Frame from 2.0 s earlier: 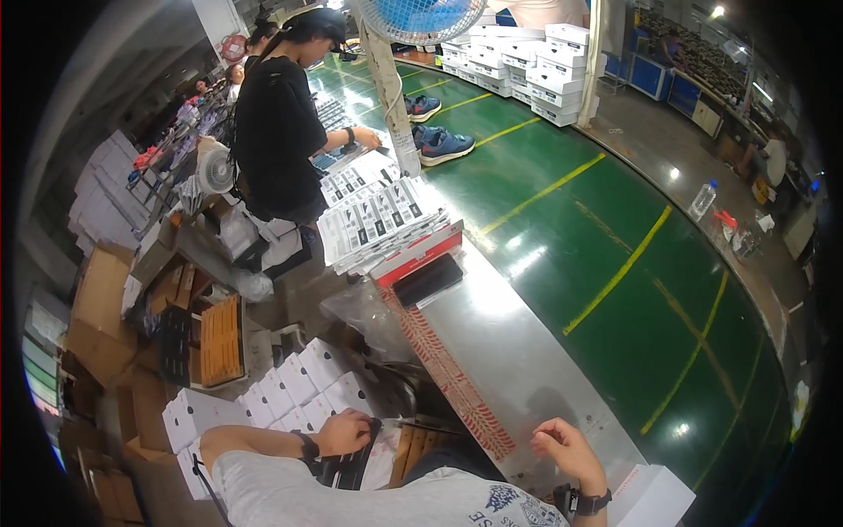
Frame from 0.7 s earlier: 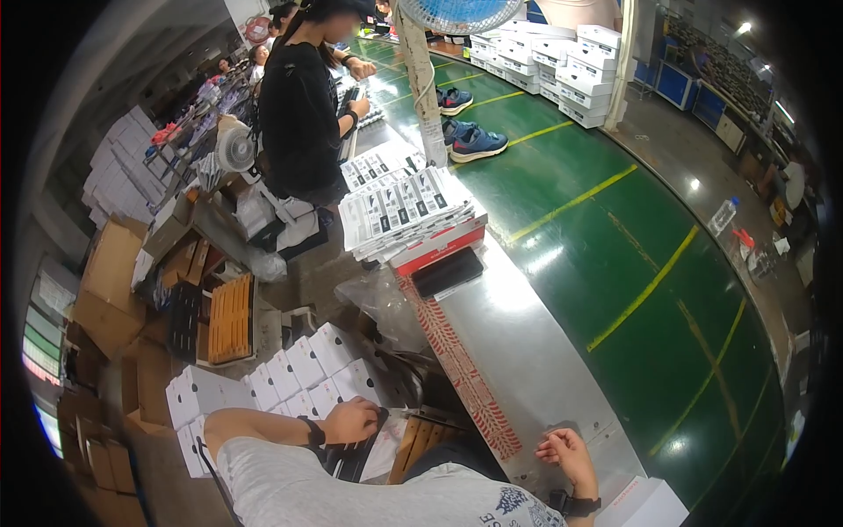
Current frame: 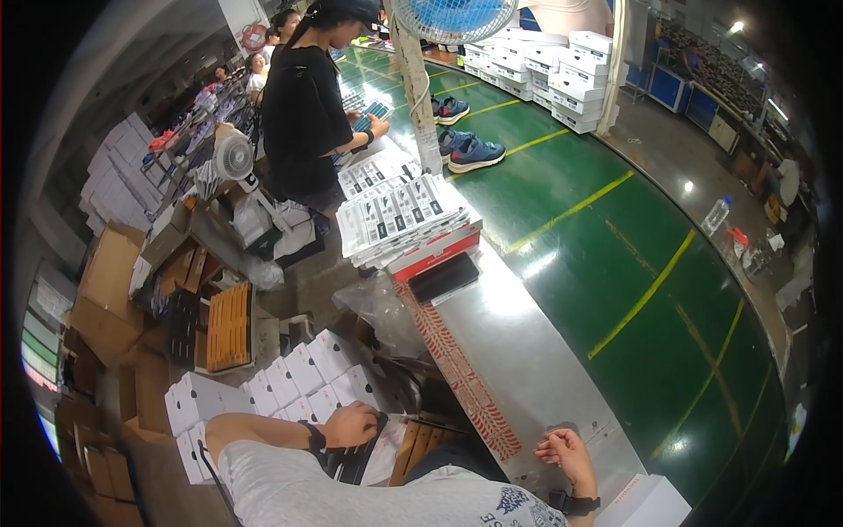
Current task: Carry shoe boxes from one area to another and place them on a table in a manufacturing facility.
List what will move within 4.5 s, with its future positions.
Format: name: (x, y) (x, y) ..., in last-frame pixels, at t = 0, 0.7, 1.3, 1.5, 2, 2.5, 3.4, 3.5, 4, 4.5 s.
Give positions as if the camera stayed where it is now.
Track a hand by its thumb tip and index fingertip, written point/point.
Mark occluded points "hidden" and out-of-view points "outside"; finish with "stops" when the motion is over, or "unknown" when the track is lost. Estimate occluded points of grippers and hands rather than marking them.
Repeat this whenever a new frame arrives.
right hand: (553, 436)/(549, 438) (554, 433)/(550, 435) (596, 406)/(590, 409) stops

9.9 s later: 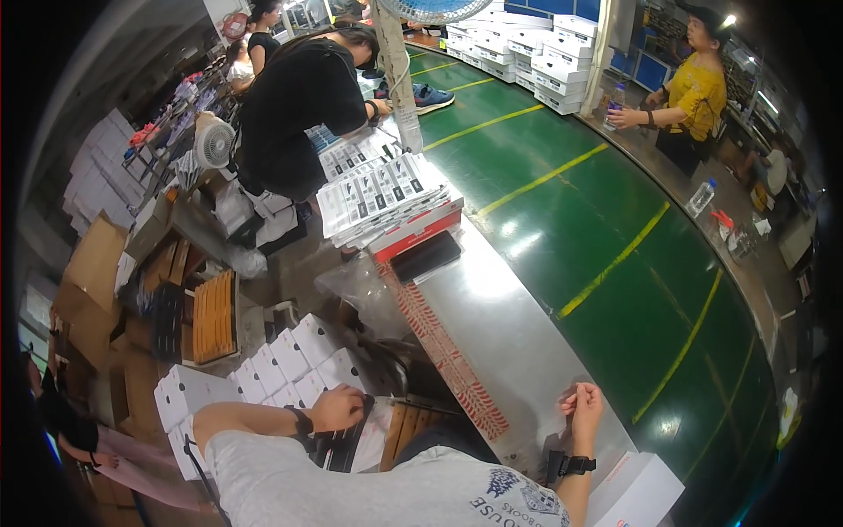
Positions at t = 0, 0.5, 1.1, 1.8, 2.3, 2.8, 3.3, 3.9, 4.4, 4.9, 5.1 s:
left hand: (360, 412)/(359, 410) (366, 413)/(365, 409) (369, 408)/(367, 405) (361, 412)/(363, 407) (363, 414)/(363, 410) (360, 406)/(369, 402) (381, 390)/(369, 350) unknown
right hand: (582, 386)/(577, 387) (595, 364)/(591, 364) (600, 358)/(596, 359) (595, 384)/(592, 389) (596, 385)/(593, 389) (582, 346)/(580, 348) (560, 322)/(566, 315) (563, 310)/(564, 303) stops

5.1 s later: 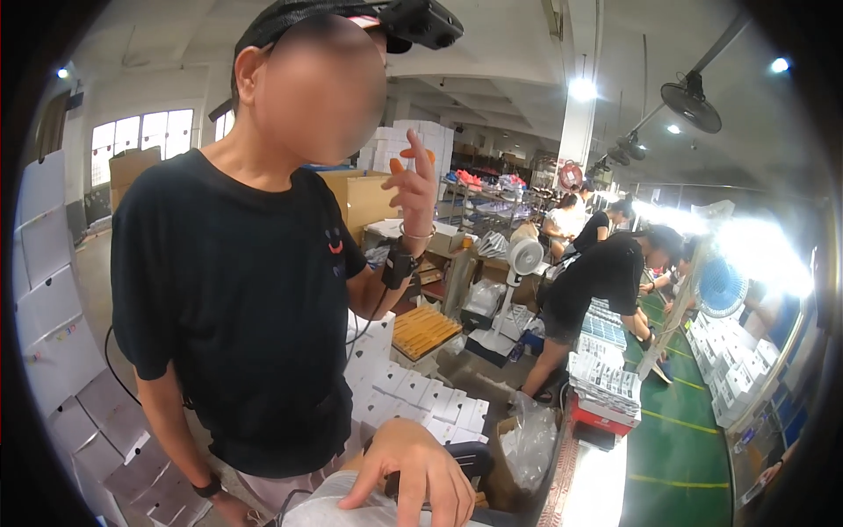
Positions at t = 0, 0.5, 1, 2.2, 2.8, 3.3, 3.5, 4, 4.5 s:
left hand: (342, 504)/outside (361, 503)/outside (387, 504)/outside (610, 483)/(643, 477) (604, 493)/(629, 486) (612, 512)/(635, 506) (609, 519)/(632, 513) (599, 512)/(619, 503) (602, 516)/(622, 508)
right hand: outside outside outside (528, 525)/(535, 494) (522, 505)/(531, 479) (534, 507)/(562, 465) (522, 518)/(553, 479) (516, 522)/(535, 497) (520, 522)/(539, 498)

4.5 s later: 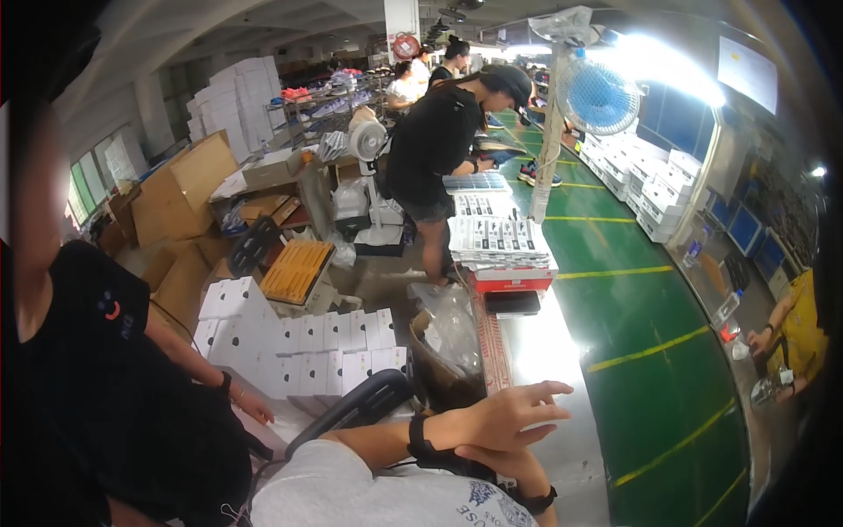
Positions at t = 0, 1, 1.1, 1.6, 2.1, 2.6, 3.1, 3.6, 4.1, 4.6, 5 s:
left hand: (548, 429)/(567, 415) (523, 399)/(529, 391) (521, 400)/(531, 391) (491, 359)/(496, 334) (454, 397)/(456, 372) (426, 380)/(418, 357) (411, 389)/(399, 383) (399, 400)/(402, 387) (386, 410)/(395, 400) (385, 387)/(400, 388) (376, 383)/(387, 386)
right hand: (459, 459)/(470, 419) (496, 417)/(490, 409) (497, 416)/(492, 408) (566, 375)/(567, 354) (459, 457)/(438, 393) (563, 392)/(563, 380) (614, 423)/(613, 420) (613, 429)/(612, 427) (610, 437)/(609, 435) (595, 433)/(597, 431) (608, 461)/(609, 460)

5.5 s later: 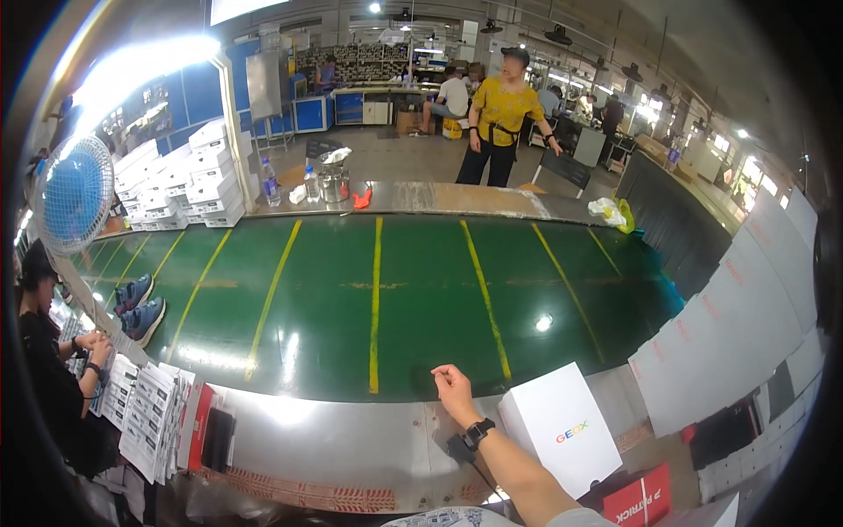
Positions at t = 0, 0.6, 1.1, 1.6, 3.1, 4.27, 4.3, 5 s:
right hand: (436, 374)/(433, 374) (466, 374)/(463, 373) (460, 376)/(460, 374) (461, 378)/(460, 375) (459, 376)/(457, 377) (460, 365)/(457, 366) (456, 361)/(453, 363) (567, 416)/(566, 415)

